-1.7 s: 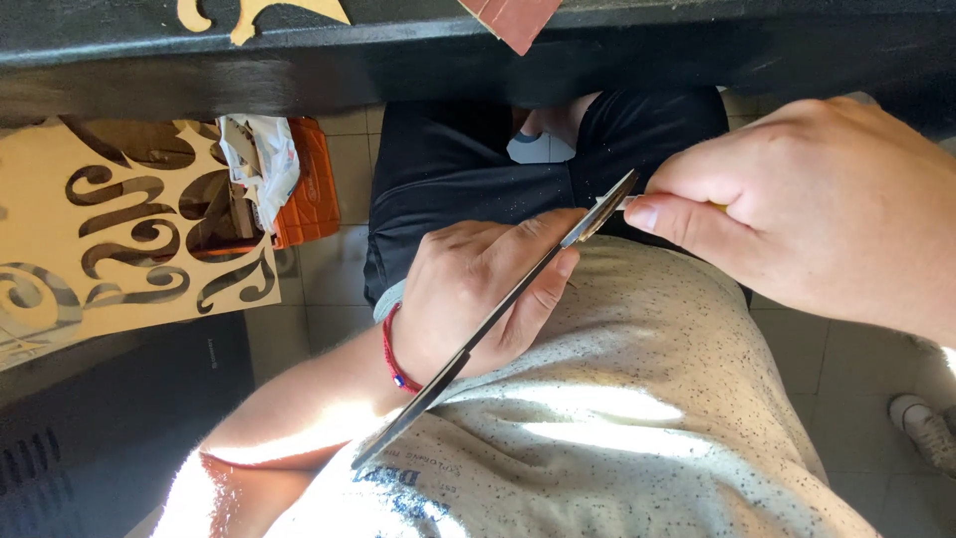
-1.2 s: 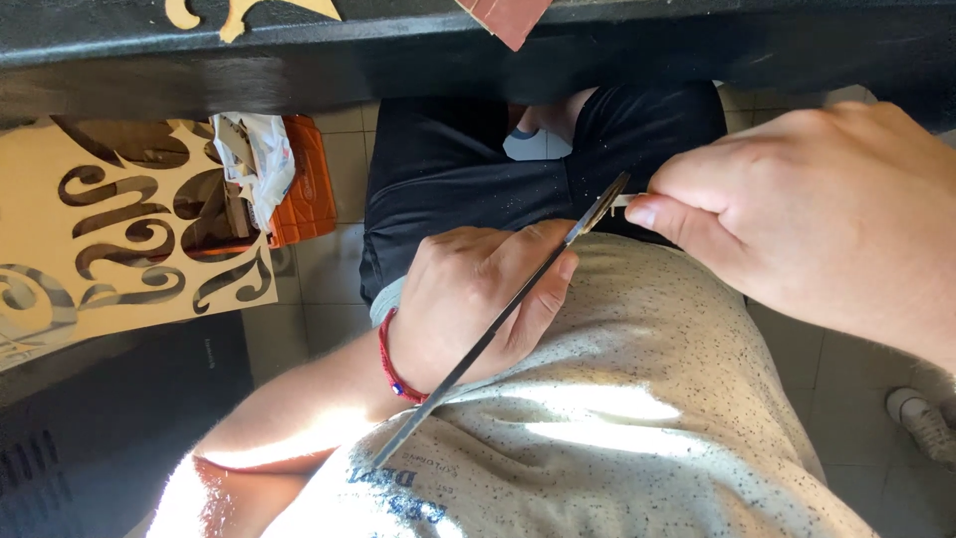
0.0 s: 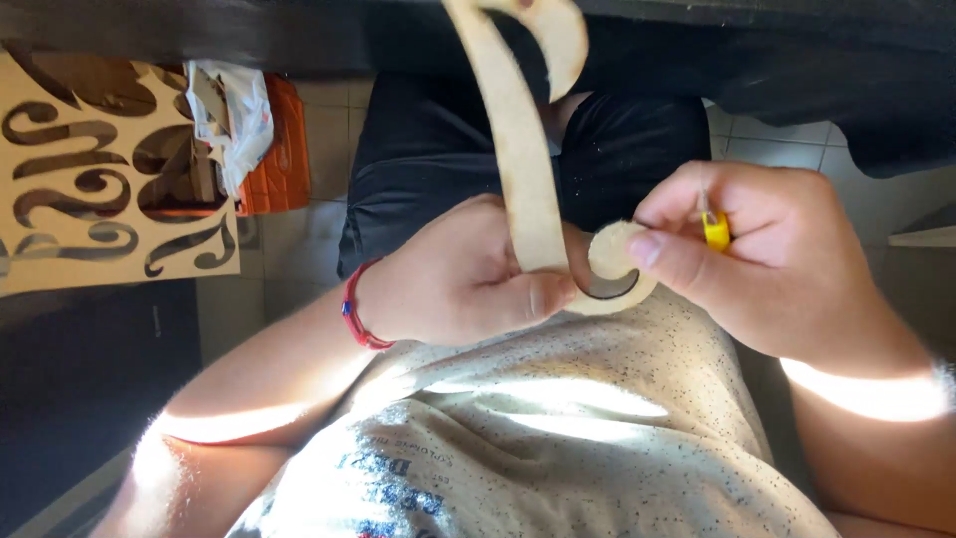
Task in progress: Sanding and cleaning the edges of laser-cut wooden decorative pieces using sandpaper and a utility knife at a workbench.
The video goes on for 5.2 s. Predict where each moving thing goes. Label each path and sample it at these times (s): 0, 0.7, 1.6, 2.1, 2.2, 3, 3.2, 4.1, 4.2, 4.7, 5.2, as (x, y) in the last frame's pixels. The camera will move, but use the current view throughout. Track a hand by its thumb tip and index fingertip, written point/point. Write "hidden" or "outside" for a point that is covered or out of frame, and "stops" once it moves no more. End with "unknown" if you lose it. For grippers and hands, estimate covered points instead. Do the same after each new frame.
curled laser-cut wooden letter piece: (523, 157) (674, 78) (694, 326) (690, 335) (688, 338) (689, 313) (700, 327) (734, 274) (743, 274) (739, 384) (750, 281)
yellow utility knife: (715, 229) (637, 277) hidden hidden hidden (633, 337) (638, 336) (658, 332) (668, 328) (691, 310) (820, 205)
left hand: (565, 284)/(571, 300) (565, 248)/(567, 239) (562, 348)/(562, 347) (569, 356)/(556, 358) (567, 359)/(554, 359) (567, 351)/(575, 350) (568, 356)/(574, 352) (577, 329)/(581, 331) (578, 332)/(588, 330) (577, 332)/(608, 315) (579, 319)/(594, 303)
right hand: (629, 243)/(642, 254) (661, 277)/(628, 260) (631, 391)/(572, 299) (624, 406)/(596, 322) (621, 405)/(587, 323) (627, 389)/(591, 304) (625, 401)/(579, 304) (618, 385)/(624, 309) (621, 390)/(653, 311) (706, 308)/(671, 275) (675, 302)/(654, 302)

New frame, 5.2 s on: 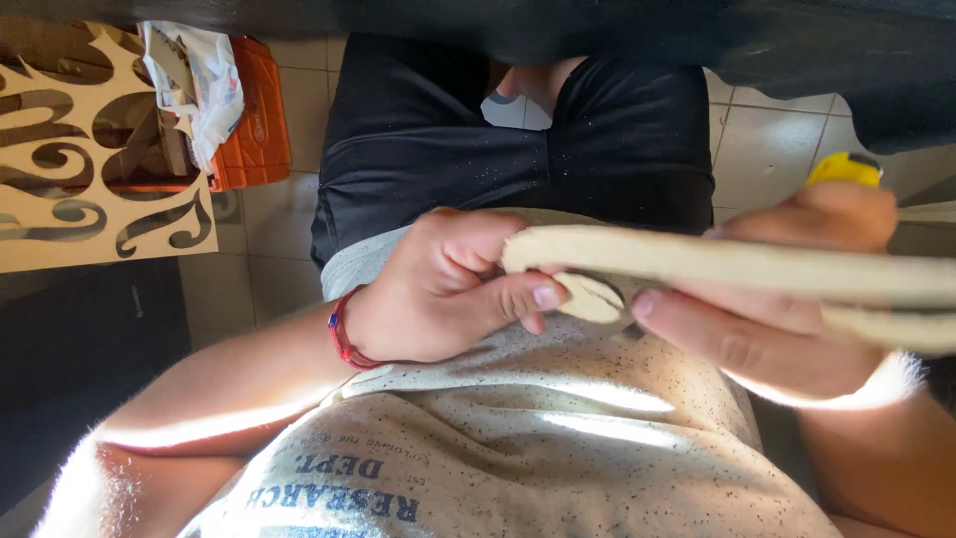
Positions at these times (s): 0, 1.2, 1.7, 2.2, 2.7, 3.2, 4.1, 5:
curled laser-cut wooden letter piece: (747, 266) (595, 16) (610, 46) (590, 119) (514, 235) (500, 306) (498, 318) (495, 308)
yellow utility knife: (829, 179) (680, 222) (646, 229) (725, 223) (650, 283) (657, 296) (597, 334) (601, 353)
left hand: (558, 307)/(575, 289) (536, 203)/(549, 206) (534, 208)/(537, 219) (473, 265)/(482, 235) (444, 239)/(488, 173) (501, 359)/(504, 314) (522, 361)/(505, 332) (515, 351)/(502, 321)
right hand: (663, 288)/(641, 287) (585, 229)/(613, 141) (574, 240)/(582, 148) (696, 175)/(638, 188) (685, 194)/(586, 181) (641, 326)/(611, 281) (625, 499)/(557, 321) (606, 489)/(562, 333)

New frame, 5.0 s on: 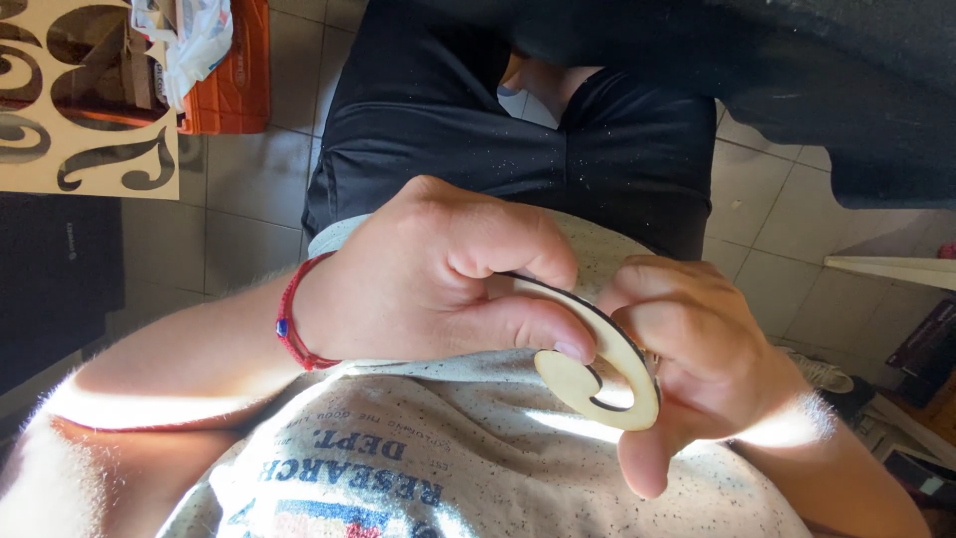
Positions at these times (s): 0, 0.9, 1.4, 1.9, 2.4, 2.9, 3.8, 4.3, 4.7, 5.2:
curled laser-cut wooden letter piece: (565, 302) (582, 291) (578, 276) (583, 283) (594, 313) (659, 342) (520, 177) (521, 169) (529, 184) (529, 187)
yellow utility knife: (651, 359) (672, 331) (688, 356) (694, 346) (739, 388) (732, 315) (633, 281) (606, 289) (610, 278) (610, 280)
left hand: (585, 348)/(567, 316) (606, 340)/(576, 300) (599, 319)/(577, 288) (605, 325)/(579, 288) (610, 377)/(597, 316) (657, 352)/(639, 282) (513, 139)/(566, 190) (516, 143)/(561, 200) (529, 157)/(567, 221) (533, 167)/(563, 258)
right hand: (649, 493)/(607, 334) (690, 515)/(637, 299) (696, 471)/(643, 328) (725, 489)/(646, 318) (756, 487)/(662, 395) (712, 351)/(640, 314) (689, 276)/(600, 248) (598, 300)/(612, 254) (602, 301)/(615, 252) (606, 300)/(621, 254)

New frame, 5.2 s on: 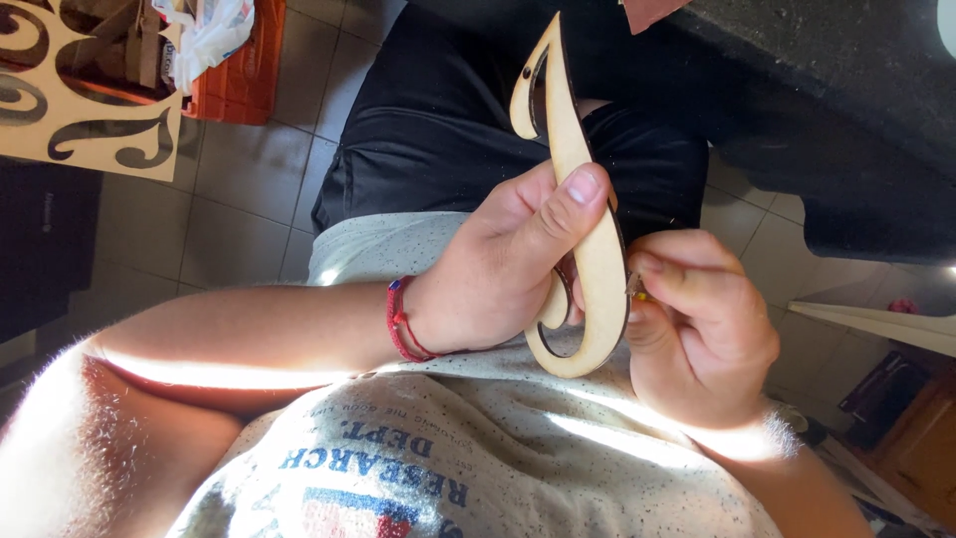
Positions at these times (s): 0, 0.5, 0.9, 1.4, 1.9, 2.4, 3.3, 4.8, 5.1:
curled laser-cut wooden letter piece: (584, 199) (583, 208) (592, 214) (585, 209) (574, 200) (571, 175) (504, 65) (604, 158) (595, 157)
yellow utility knife: (639, 293) (625, 343) (638, 326) (630, 329) (622, 333) (637, 275) outside outside outside
left hand: (594, 180)/(604, 267) (591, 187)/(600, 273) (604, 210)/(603, 290) (598, 214)/(602, 285) (581, 179)/(600, 238) (552, 118)/(591, 193) (529, 82)/(599, 74) (607, 186)/(576, 210) (599, 173)/(542, 208)
right hand: (634, 312)/(652, 269) (628, 346)/(642, 312) (633, 326)/(644, 304) (597, 352)/(640, 327) (608, 323)/(634, 318) (575, 338)/(589, 341) outside (655, 130)/(630, 120) (640, 190)/(621, 194)

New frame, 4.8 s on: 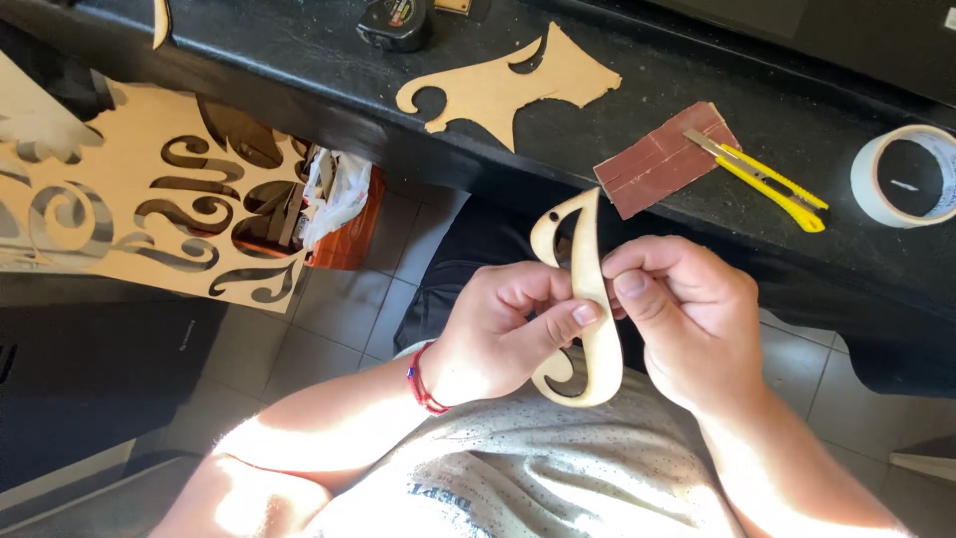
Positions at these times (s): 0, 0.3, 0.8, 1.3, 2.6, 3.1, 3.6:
curled laser-cut wooden letter piece: (592, 296) (588, 295) (595, 301) (578, 341) (498, 268) (507, 253) (545, 320)
reddish-brown sandpaper piece: (666, 160) (666, 160) (666, 160) (666, 160) (657, 253) (594, 276) (629, 321)
left hand: (593, 312)/(578, 328) (589, 305)/(555, 327) (591, 318)/(579, 322) (581, 316)/(585, 306) (539, 259)/(528, 258) (568, 225)/(531, 264) (611, 310)/(588, 325)
right hand: (619, 280)/(607, 274) (621, 316)/(612, 319) (600, 332)/(598, 322) (585, 350)/(564, 349) (645, 242)/(674, 211) (608, 331)/(607, 308) (649, 322)/(671, 336)

